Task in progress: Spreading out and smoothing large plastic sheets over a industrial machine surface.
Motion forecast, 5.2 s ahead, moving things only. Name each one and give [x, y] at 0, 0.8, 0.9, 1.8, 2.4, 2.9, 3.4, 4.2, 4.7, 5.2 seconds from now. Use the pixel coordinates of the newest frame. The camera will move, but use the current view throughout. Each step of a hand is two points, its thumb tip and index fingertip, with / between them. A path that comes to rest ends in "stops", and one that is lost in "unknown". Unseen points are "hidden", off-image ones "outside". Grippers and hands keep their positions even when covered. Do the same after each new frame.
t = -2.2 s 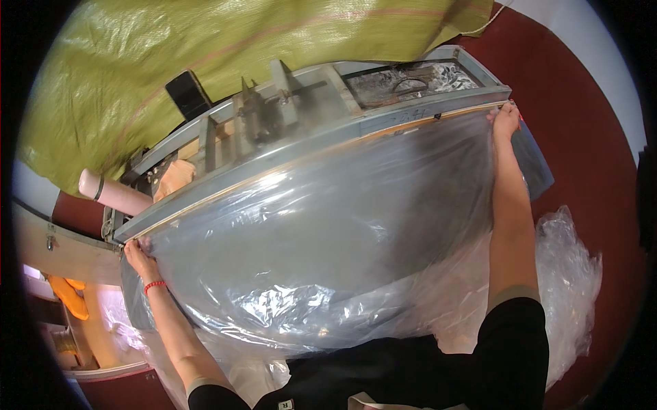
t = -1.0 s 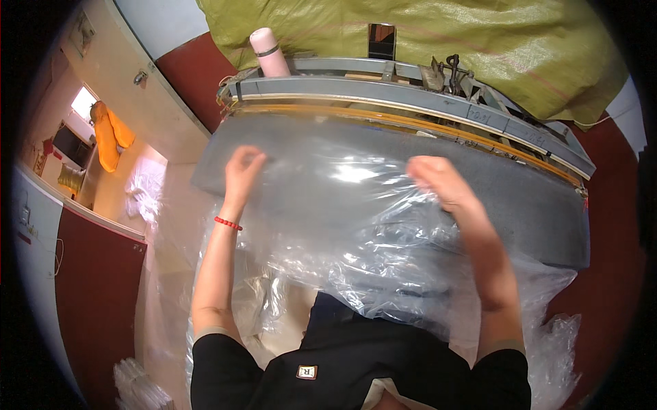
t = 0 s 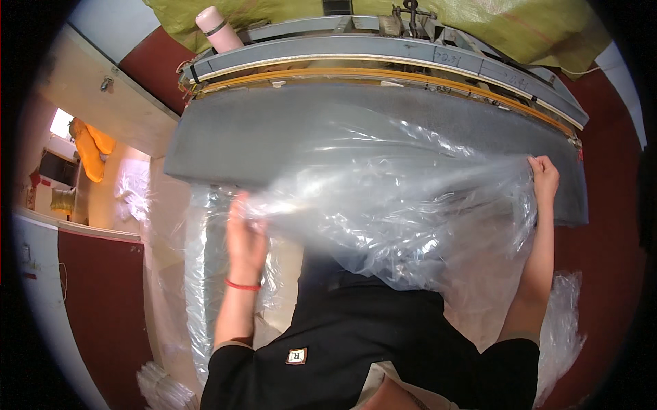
clear plastic sheet: [400, 210] [405, 191] [408, 189] [404, 174] [389, 165] [391, 169] [394, 202] [438, 198] [366, 158] [397, 183]
left hand: [256, 209]/[252, 194] [318, 110]/[315, 112] [323, 102]/[318, 102] [285, 72]/[287, 75] [270, 78]/[266, 83] [275, 97]/[270, 98] [342, 134]/[345, 140] [226, 228]/[229, 223] [207, 130]/[185, 121] [167, 124]/[157, 124]
right hand: [533, 158]/[537, 163] [532, 159]/[536, 165] [535, 162]/[539, 168] [535, 122]/[533, 125] [516, 103]/[517, 109] [519, 133]/[518, 144] [472, 135]/[479, 122] [592, 101]/[585, 98] [582, 173]/[583, 176] [574, 173]/[574, 180]

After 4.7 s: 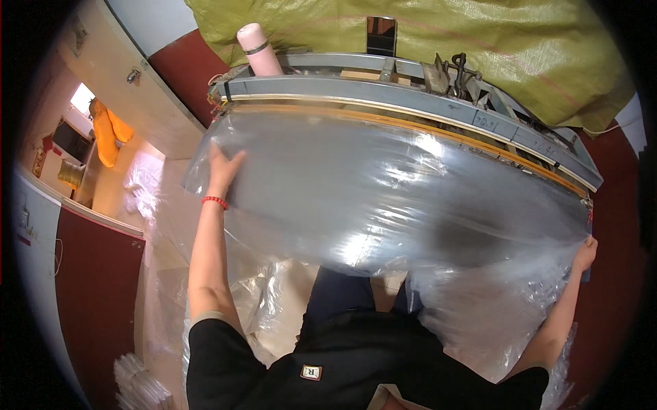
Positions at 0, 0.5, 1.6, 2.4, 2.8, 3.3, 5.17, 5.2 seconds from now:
clear plastic sheet: [395, 210] [423, 242] [422, 254] [413, 235] [398, 227] [406, 226] [390, 208] [385, 210]
left hand: [239, 151]/[217, 136] [198, 136]/[188, 133] [328, 257]/[330, 219] [265, 168]/[268, 157] [293, 171]/[293, 151] [308, 142]/[300, 140] [230, 150]/[225, 146] [233, 156]/[227, 151]
right hand: [591, 236]/[591, 238] [583, 236]/[583, 242] [586, 244]/[585, 250] [586, 244]/[585, 249] [586, 244]/[585, 248] [610, 268]/[609, 262] [471, 168]/[473, 171] [479, 172]/[480, 176]

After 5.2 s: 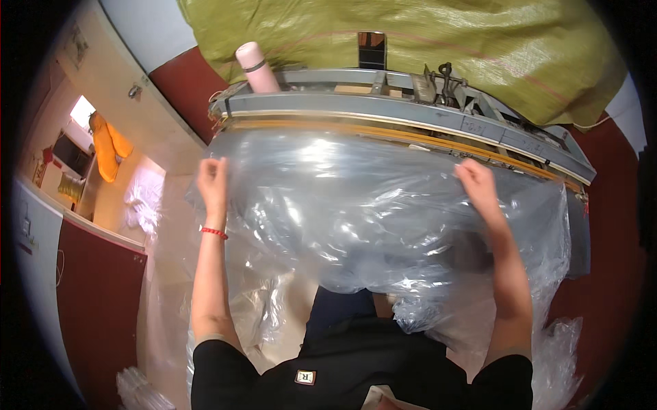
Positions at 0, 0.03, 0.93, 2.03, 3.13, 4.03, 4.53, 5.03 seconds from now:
clear plastic sheet: [380, 215] [376, 217] [407, 251] [421, 248] [402, 227] [471, 266] [518, 380] [508, 321]
left hand: [224, 168]/[219, 164] [228, 175]/[221, 170] [262, 206]/[260, 200] [291, 159]/[287, 160] [261, 128]/[259, 129] [431, 305]/[438, 295] [372, 272]/[380, 264] [238, 232]/[232, 220]
right hand: [456, 171]/[458, 173] [464, 173]/[466, 177] [563, 227]/[565, 232] [571, 237]/[569, 242] [568, 182]/[568, 183] [496, 309]/[503, 322] unknown

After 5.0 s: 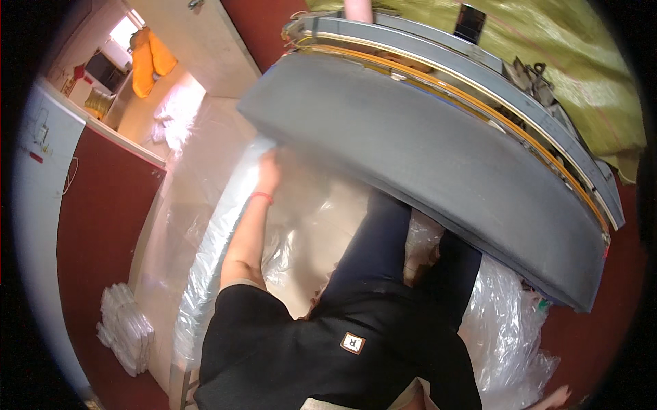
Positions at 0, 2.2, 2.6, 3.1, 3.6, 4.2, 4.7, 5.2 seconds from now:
clear plastic sheet: hidden [411, 200] [456, 185] [456, 205] [446, 193] [326, 199] [318, 203] [308, 213]
roll of clear plastic film: [212, 251] [212, 251] [212, 251] [212, 251] [212, 251] [208, 250] [198, 253] [184, 258]
left hand: [278, 161]/[275, 148] [314, 92]/[306, 77] [311, 79]/[294, 70] [274, 71]/[262, 64] [243, 77]/[235, 70] [195, 315]/[193, 317] [185, 298]/[184, 300] [186, 316]/[186, 318]
right hand: [573, 382]/[579, 383] [594, 284]/[594, 285] [610, 220]/[613, 208] [580, 258]/[592, 260] [575, 242]/[588, 239] [578, 191]/[584, 186] [575, 184]/[580, 176] [569, 181]/[572, 171]

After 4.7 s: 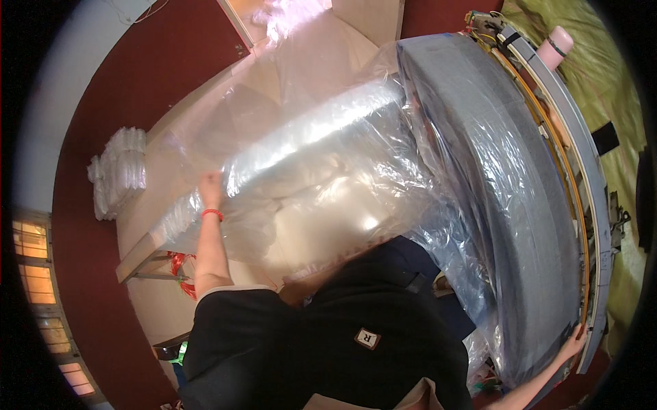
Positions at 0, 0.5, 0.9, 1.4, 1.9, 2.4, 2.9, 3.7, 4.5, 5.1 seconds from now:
clear plastic sheet: [431, 184] [419, 188] [407, 178] [517, 269] [567, 316] [527, 328] [491, 313] [504, 308] [468, 258] [513, 309]
left hand: [214, 176]/[211, 177] [202, 194]/[202, 195] [168, 98]/[175, 92] [617, 215]/[617, 210] [618, 302]/[623, 294] [540, 117]/[532, 115] [501, 136]/[502, 130] [514, 130]/[507, 122] [505, 114]/[497, 106] [503, 111]/[494, 104]
right hand: [581, 327]/[587, 325] [581, 321]/[587, 316] [586, 306]/[593, 299] [562, 262]/[580, 202] [593, 315]/[610, 279] [523, 409]/outside [514, 392]/[511, 391] [558, 367]/[555, 371] [480, 354]/[489, 356] [537, 388]/[535, 388]

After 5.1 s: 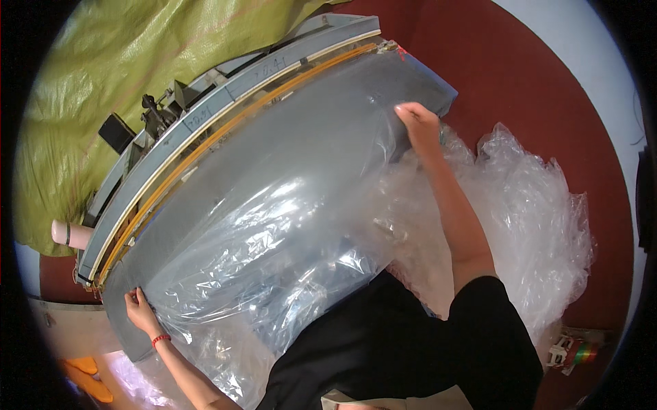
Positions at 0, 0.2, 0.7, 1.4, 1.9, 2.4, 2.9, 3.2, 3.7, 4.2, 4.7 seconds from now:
clear plastic sheet: [282, 251] [272, 252] [270, 252] [243, 312] [238, 307] [243, 298] [244, 293] [219, 242] [242, 212] [233, 212] [208, 258]
left hand: [136, 289]/[136, 294] [132, 295]/[133, 297] [128, 298]/[129, 298] [150, 374]/[148, 370] [157, 348]/[141, 335] [147, 323]/[137, 320] [134, 314]/[133, 316] [76, 300]/[80, 298] [102, 279]/[105, 283] [101, 286]/[102, 287] [106, 295]/[107, 294]
right hand: [400, 112]/[400, 114] [367, 99]/[372, 99] [358, 97]/[367, 94] [420, 67]/[426, 66] [425, 67]/[429, 66] [441, 65]/[441, 63] [466, 75]/[462, 74] [434, 53]/[432, 54] [378, 47]/[380, 49] [386, 39]/[384, 43] [429, 47]/[433, 43]

